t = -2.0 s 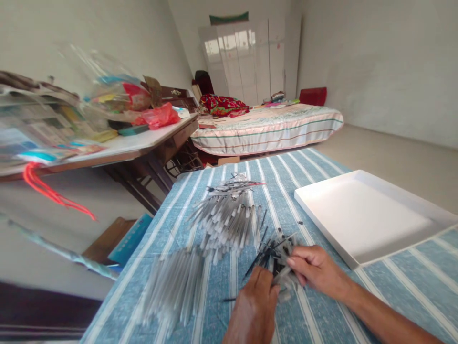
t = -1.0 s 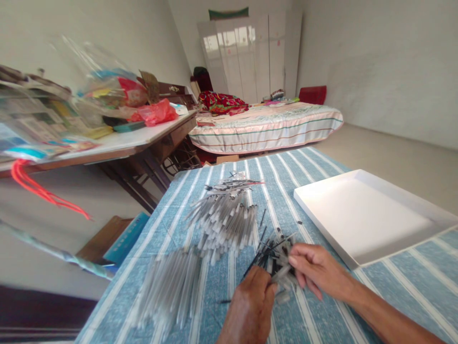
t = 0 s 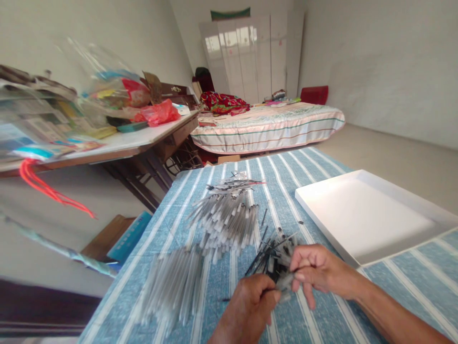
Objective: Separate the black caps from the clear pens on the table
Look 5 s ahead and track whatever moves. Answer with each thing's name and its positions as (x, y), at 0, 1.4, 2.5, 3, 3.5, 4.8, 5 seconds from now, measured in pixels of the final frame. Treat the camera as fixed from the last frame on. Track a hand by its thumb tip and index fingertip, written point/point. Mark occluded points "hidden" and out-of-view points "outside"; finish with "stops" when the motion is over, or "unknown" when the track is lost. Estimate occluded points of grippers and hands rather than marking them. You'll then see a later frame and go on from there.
clear plastic pen: (284, 281) (243, 280) (133, 227) hidden hidden hidden hidden
left hand: (277, 292)/(279, 309) (242, 289)/(237, 298) (161, 233)/(166, 240) (211, 247)/(209, 245) (261, 215)/(255, 213) (270, 277)/(274, 289) (271, 277)/(274, 290)
right hand: (294, 275)/(295, 274) (303, 233)/(309, 244) (258, 314)/(271, 325) (283, 246)/(287, 249) (294, 237)/(292, 243) (287, 261)/(290, 265) (287, 260)/(295, 269)

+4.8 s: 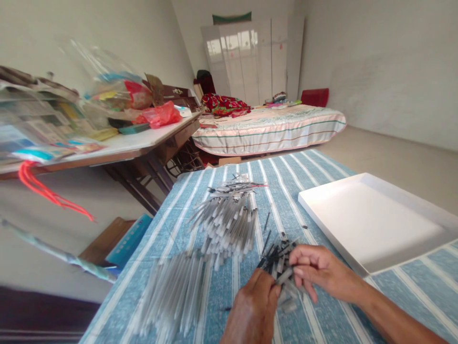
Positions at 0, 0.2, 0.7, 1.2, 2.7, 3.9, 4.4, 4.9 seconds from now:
clear plastic pen: (283, 276) (285, 278) (284, 276) (285, 279) (281, 266) hidden hidden hidden
left hand: (275, 286)/(279, 298) (277, 286)/(280, 299) (275, 285)/(279, 297) (276, 287)/(279, 300) (278, 242)/(279, 246) (222, 247)/(221, 247) (249, 227)/(250, 227) (270, 264)/(276, 265)
right hand: (293, 268)/(296, 273) (293, 268)/(301, 278) (292, 268)/(296, 276) (293, 274)/(299, 279) (282, 289)/(291, 308) (286, 257)/(289, 252) (294, 252)/(292, 257) (295, 248)/(301, 261)

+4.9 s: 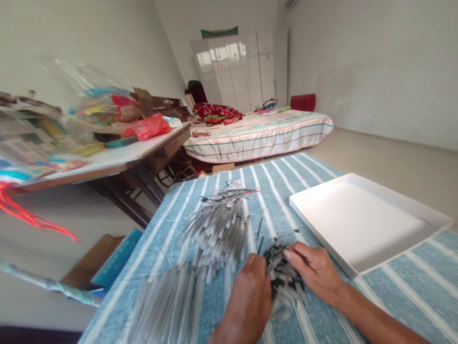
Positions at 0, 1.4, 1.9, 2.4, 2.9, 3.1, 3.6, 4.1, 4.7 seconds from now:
clear plastic pen: hidden (276, 282) (276, 283) (276, 283) (277, 286) (277, 287) (275, 285) (218, 281) (245, 262)
left hand: (262, 273)/(268, 274) (268, 292)/(271, 304) (268, 292)/(270, 304) (268, 293)/(271, 306) (268, 295)/(272, 313) (267, 296)/(272, 312) (267, 295)/(270, 309) (220, 287)/(219, 299) (247, 250)/(247, 257)
right hand: (286, 255)/(293, 268) (283, 272)/(286, 279) (284, 269)/(293, 285) (283, 274)/(290, 286) (287, 276)/(287, 274) (285, 278)/(287, 275) (282, 271)/(287, 281) (295, 242)/(303, 254) (256, 293)/(263, 314)

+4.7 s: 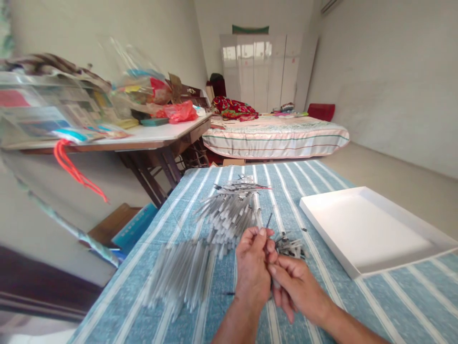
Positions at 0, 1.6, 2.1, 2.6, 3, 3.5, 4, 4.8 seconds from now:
right hand: (269, 266)/(272, 286) (296, 243)/(296, 248) (294, 253)/(305, 274) (291, 261)/(299, 275) (291, 264)/(291, 267) (291, 262)/(293, 269) (291, 260)/(297, 272) (287, 261)/(300, 282)

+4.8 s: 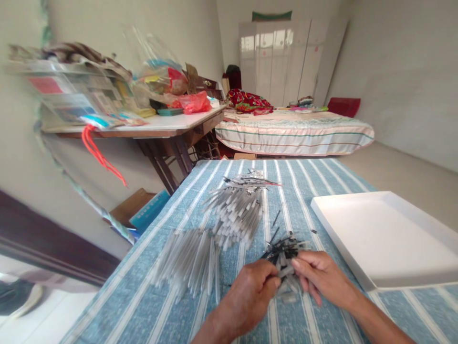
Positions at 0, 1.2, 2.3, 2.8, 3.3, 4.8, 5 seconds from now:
clear plastic pen: (286, 272) (279, 253) hidden hidden hidden hidden hidden
left hand: (277, 280)/(280, 291) (280, 229)/(275, 232) (235, 227)/(235, 227) (272, 192)/(270, 192) (281, 259)/(285, 263) (274, 286)/(276, 296) (275, 288)/(276, 298)
right hand: (291, 261)/(304, 284) (283, 274)/(286, 293) (293, 261)/(293, 258) (300, 257)/(295, 260) (307, 242)/(313, 265) (293, 273)/(294, 278) (293, 274)/(292, 276)

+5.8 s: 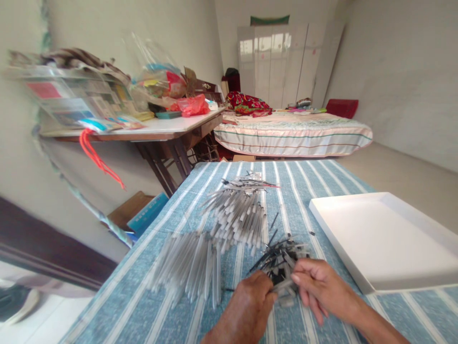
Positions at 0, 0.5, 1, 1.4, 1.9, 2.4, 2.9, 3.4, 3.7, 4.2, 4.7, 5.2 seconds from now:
clear plastic pen: (283, 285) (272, 256) (266, 235) (245, 258) (270, 293) (227, 278) hidden hidden hidden hidden hidden hidden
clear plastic pen: hidden hidden hidden hidden hidden hidden hidden hidden hidden hidden (291, 265) (288, 275)
left hand: (272, 292)/(274, 306) (277, 263)/(282, 267) (255, 220)/(257, 231) (249, 252)/(247, 264) (265, 293)/(263, 306) (225, 282)/(219, 296) (222, 269)/(228, 256) (199, 274)/(212, 262) (238, 251)/(241, 245) (262, 222)/(262, 220) (279, 278)/(285, 287) (276, 285)/(277, 297)
right hand: (291, 274)/(299, 287) (285, 291)/(287, 296) (273, 290)/(283, 317) (282, 269)/(281, 259) (285, 257)/(291, 277) (304, 242)/(308, 261) (307, 239)/(308, 248) (309, 238)/(309, 248) (309, 238)/(310, 248) (309, 238)/(309, 248) (304, 252)/(317, 278) (301, 262)/(309, 281)

